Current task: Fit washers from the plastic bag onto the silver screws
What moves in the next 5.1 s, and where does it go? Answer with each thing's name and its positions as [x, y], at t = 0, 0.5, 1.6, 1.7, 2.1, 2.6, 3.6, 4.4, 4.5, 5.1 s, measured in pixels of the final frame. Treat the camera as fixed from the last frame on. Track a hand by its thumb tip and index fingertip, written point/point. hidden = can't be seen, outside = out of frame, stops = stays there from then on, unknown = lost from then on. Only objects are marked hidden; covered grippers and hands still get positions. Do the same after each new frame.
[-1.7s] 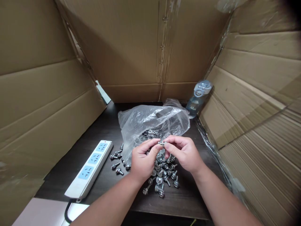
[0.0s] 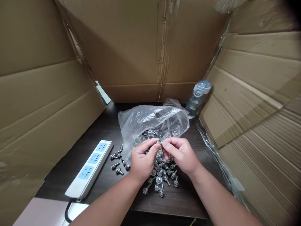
right hand: [163, 144]/[163, 151] [162, 146]/[162, 140] [162, 143]/[162, 151] [163, 140]/[165, 152] [162, 146]/[162, 142] [164, 139]/[168, 153] [165, 135]/[165, 151] [164, 137]/[166, 152] [166, 137]/[164, 147] [164, 137]/[164, 152]

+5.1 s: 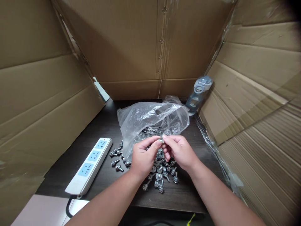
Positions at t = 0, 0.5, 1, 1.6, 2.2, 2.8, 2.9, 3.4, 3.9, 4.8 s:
right hand: [164, 135]/[164, 149] [163, 142]/[162, 141] [165, 138]/[166, 149] [166, 138]/[165, 145] [165, 137]/[167, 150] [164, 144]/[163, 140] [163, 144]/[162, 143] [164, 137]/[162, 138] [164, 136]/[166, 149] [165, 133]/[164, 147]

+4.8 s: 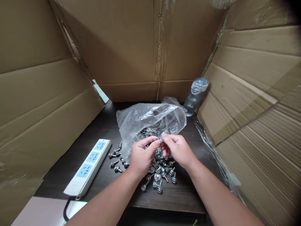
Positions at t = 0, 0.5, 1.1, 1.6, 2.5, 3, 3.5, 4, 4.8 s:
right hand: [163, 133]/[162, 148] [159, 141]/[159, 143] [162, 139]/[161, 140] [162, 137]/[163, 144] [162, 142]/[163, 148] [161, 145]/[161, 140] [162, 141]/[161, 138] [161, 141]/[161, 145] [162, 137]/[162, 150]

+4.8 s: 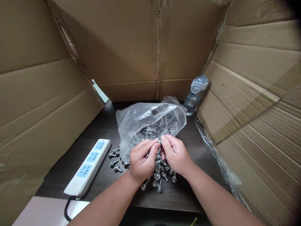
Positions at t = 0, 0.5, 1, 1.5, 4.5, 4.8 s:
left hand: [158, 146]/[162, 141] [152, 136]/[155, 136] [146, 132]/[153, 133] [150, 134]/[157, 134] [147, 137]/[147, 139] [146, 134]/[146, 134]
right hand: [161, 137]/[162, 150] [159, 145]/[168, 155] [161, 159]/[163, 161] [159, 145]/[154, 142] [146, 125]/[149, 127] [151, 130]/[154, 131]

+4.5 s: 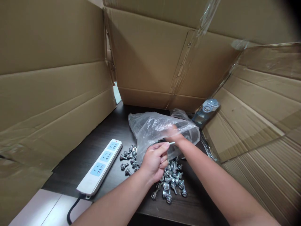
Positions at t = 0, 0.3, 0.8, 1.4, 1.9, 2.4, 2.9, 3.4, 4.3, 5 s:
silver screw: [171, 144] [167, 141] [168, 142] [179, 150] [176, 148] [173, 145] [176, 147] [177, 150] [176, 147] [175, 148]
small metal washer: hidden [170, 140] [173, 144] [177, 150] [174, 148] hidden hidden hidden hidden hidden
small metal washer: hidden hidden hidden hidden hidden [180, 145] [181, 147] [180, 150] [174, 146] [173, 148]
left hand: [171, 144]/[166, 146] [168, 141]/[163, 141] [171, 143]/[166, 144] [177, 150]/[175, 153] [175, 148]/[174, 150] [173, 146]/[170, 146] [175, 149]/[174, 148] [177, 152]/[177, 152] [175, 148]/[174, 149] [175, 149]/[174, 150]
right hand: [160, 132]/[161, 134] [171, 138]/[170, 140] [172, 144]/[168, 144] [162, 138]/[162, 139] [158, 140]/[162, 143] [182, 146]/[177, 143] [182, 150]/[177, 146] [182, 144]/[181, 158] [183, 147]/[176, 146] [182, 151]/[176, 145]

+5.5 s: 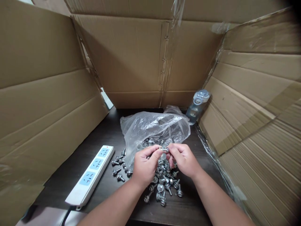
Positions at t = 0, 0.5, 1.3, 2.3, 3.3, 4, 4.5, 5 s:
small metal washer: [167, 150] [164, 149] [166, 150] [164, 147] [162, 148] [163, 148] [162, 147] [165, 149]
right hand: [168, 145]/[167, 156] [165, 149]/[165, 156] [167, 144]/[168, 158] [165, 149]/[163, 145] [163, 151]/[164, 152] [163, 150]/[164, 153] [163, 150]/[163, 147] [166, 144]/[164, 153]

